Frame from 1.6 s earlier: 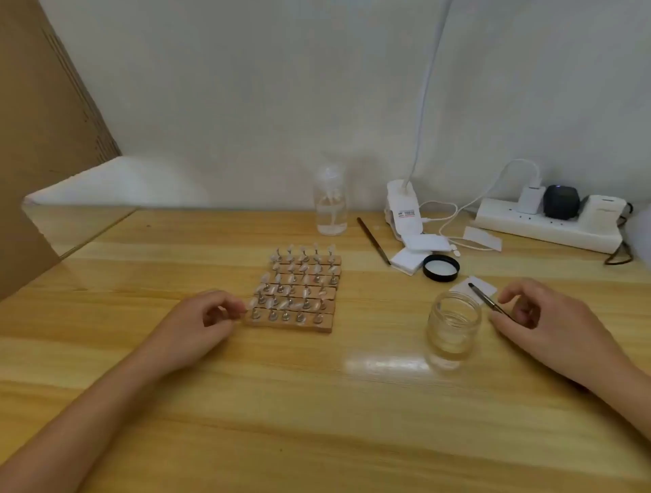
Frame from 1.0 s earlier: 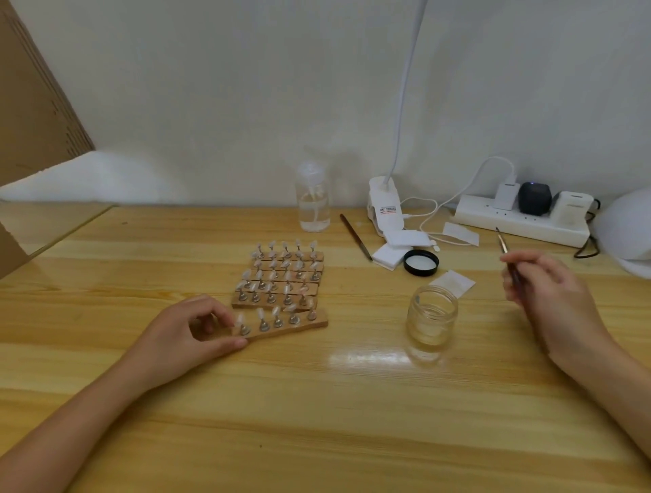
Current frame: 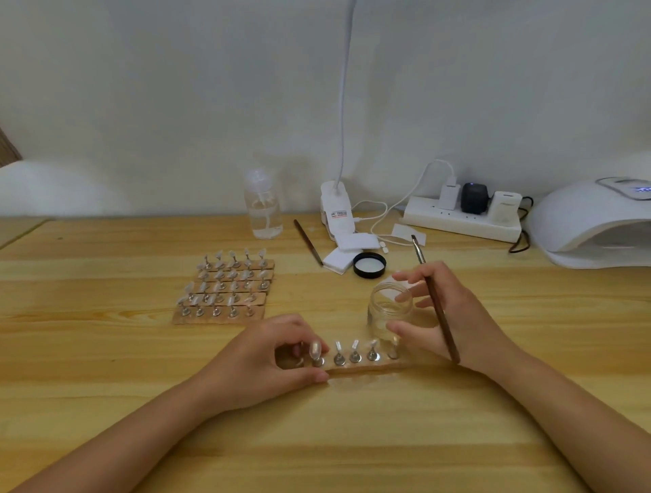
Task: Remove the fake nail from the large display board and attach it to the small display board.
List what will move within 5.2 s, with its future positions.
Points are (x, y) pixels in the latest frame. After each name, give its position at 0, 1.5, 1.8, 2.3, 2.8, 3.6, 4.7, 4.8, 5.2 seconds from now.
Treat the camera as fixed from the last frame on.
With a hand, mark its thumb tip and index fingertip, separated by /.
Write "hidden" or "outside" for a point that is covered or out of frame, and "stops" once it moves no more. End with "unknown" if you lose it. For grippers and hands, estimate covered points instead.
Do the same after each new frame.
brown-handled nail brush: (435, 300) (410, 231) (404, 238) (393, 245) (423, 229) (453, 221) (434, 236) (435, 236) (458, 229)
small wooden display strip: (354, 364) (380, 325) (374, 337) (375, 335) (374, 323) stops
small open glass jar: (391, 310) (366, 285) stops
fake nail on metal stand: (317, 354) (346, 317) (338, 325) (340, 325) (342, 315) (341, 308) stops
fake nail on metal stand: (339, 354) (366, 316) (359, 327) (360, 326) (361, 315) (360, 307) stops
left hand: (332, 377)/(334, 363) (360, 333)/(354, 316) (350, 340)/(345, 327) (354, 340)/(346, 331) (357, 330)/(349, 319) (354, 321)/(349, 310) (347, 317)/(350, 310) stops
right hand: (383, 330)/(403, 283) (364, 230)/(382, 242) (357, 238)/(389, 252) (348, 251)/(380, 263) (384, 215)/(406, 239) (420, 211)/(430, 229) (405, 224)/(415, 242) (406, 224)/(416, 242) (430, 207)/(428, 229)

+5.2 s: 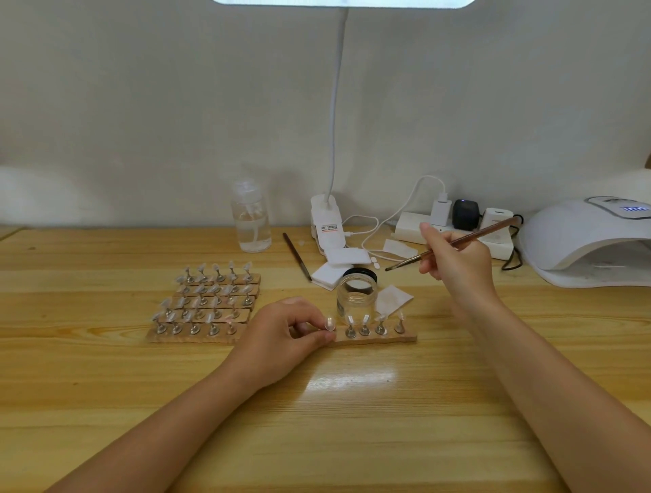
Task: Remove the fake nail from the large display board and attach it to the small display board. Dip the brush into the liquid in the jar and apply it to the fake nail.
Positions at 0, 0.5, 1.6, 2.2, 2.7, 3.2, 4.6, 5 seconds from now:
brown-handled nail brush: (452, 244) (460, 258) (438, 367) (439, 370) (441, 365) (438, 366) (434, 364) (449, 366)
fake nail on metal stand: (331, 325) (332, 317) (344, 339) stops
left hand: (335, 334)/(337, 333) (335, 324)/(339, 323) (340, 349)/(351, 338) (338, 343)/(349, 336) (339, 347)/(350, 337) stops
right hand: (423, 221)/(421, 244) (415, 221)/(391, 241) (381, 323)/(359, 341) (379, 328)/(359, 347) (384, 319)/(362, 338) (380, 323)/(360, 346) (377, 323)/(358, 343) (395, 318)/(369, 350)

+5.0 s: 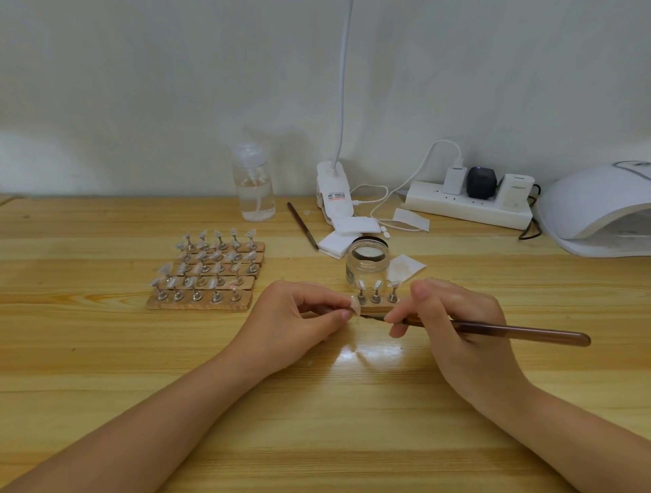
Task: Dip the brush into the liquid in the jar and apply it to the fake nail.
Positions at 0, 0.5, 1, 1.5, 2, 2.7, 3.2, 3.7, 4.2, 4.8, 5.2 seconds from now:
brown-handled nail brush: (475, 328) (462, 327) (460, 327) (466, 329) (459, 324) (486, 320) (462, 332) (480, 333) (466, 335) (463, 327) (478, 325)
right hand: (416, 277)/(384, 314) (401, 283)/(374, 311) (398, 281)/(376, 303) (404, 283)/(378, 317) (399, 279)/(376, 303) (435, 271)/(397, 304) (402, 278)/(377, 301) (423, 277)/(384, 313) (405, 282)/(375, 315) (399, 282)/(375, 304) (412, 281)/(387, 317)

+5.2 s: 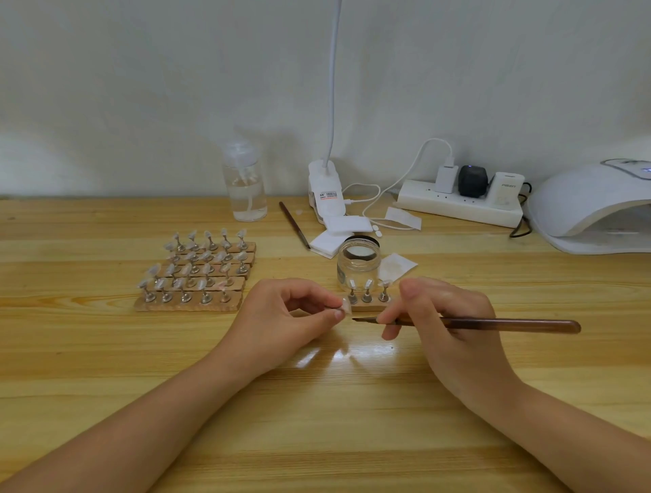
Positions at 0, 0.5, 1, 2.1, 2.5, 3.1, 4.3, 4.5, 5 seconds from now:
brown-handled nail brush: (467, 323) (456, 325) (458, 320) (466, 325) (453, 324) (470, 318) (459, 322) (471, 319) (458, 322)
right hand: (400, 280)/(376, 317) (393, 278)/(367, 307) (401, 274)/(371, 303) (405, 278)/(373, 318) (389, 283)/(366, 307) (413, 270)/(382, 302) (395, 278)/(370, 310) (407, 275)/(378, 314) (397, 275)/(369, 309)

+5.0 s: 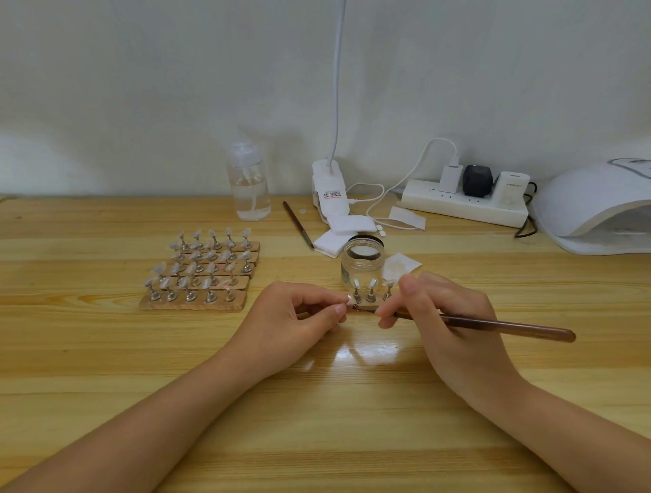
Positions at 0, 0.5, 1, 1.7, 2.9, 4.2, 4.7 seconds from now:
brown-handled nail brush: (464, 322) (453, 321) (458, 318) (466, 315) (467, 322) (487, 301) (485, 300)
fake nail on metal stand: (350, 302) (350, 304) (351, 301) (349, 299) (346, 298) (337, 283) (340, 290)
left hand: (346, 307)/(361, 302) (345, 306)/(362, 303) (348, 306)/(365, 302) (348, 307)/(362, 302) (347, 303)/(365, 296) (338, 291)/(344, 283) (347, 294)/(332, 268)
right hand: (402, 275)/(374, 309) (392, 275)/(368, 304) (402, 271)/(373, 299) (413, 270)/(377, 298) (416, 275)/(375, 320) (452, 252)/(400, 291) (447, 254)/(398, 291)

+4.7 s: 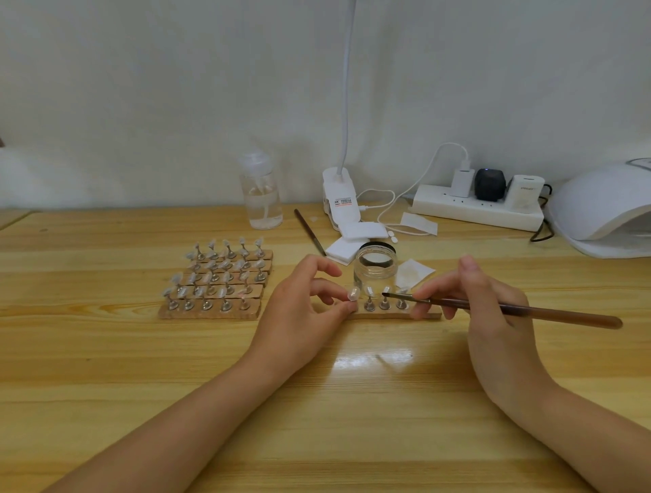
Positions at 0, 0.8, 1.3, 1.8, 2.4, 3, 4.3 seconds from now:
brown-handled nail brush: (501, 308) (506, 304) (510, 297) (478, 218) (414, 214) (458, 203) (471, 296)
fake nail on metal stand: (353, 298) (342, 307) stops
fake nail on metal stand: (369, 299) (369, 299) (363, 300) (362, 298) (353, 280) (357, 269) (357, 280)
left hand: (361, 302)/(345, 276) (356, 318)/(358, 287) (370, 310)/(364, 305) (367, 308)/(364, 307) (357, 292)/(357, 293) (363, 287)/(370, 273) (359, 288)/(368, 264)
right hand: (462, 261)/(413, 299) (465, 256)/(417, 289) (454, 254)/(442, 265) (418, 196)/(433, 231) (361, 217)/(391, 238) (411, 187)/(437, 222) (412, 244)/(385, 269)

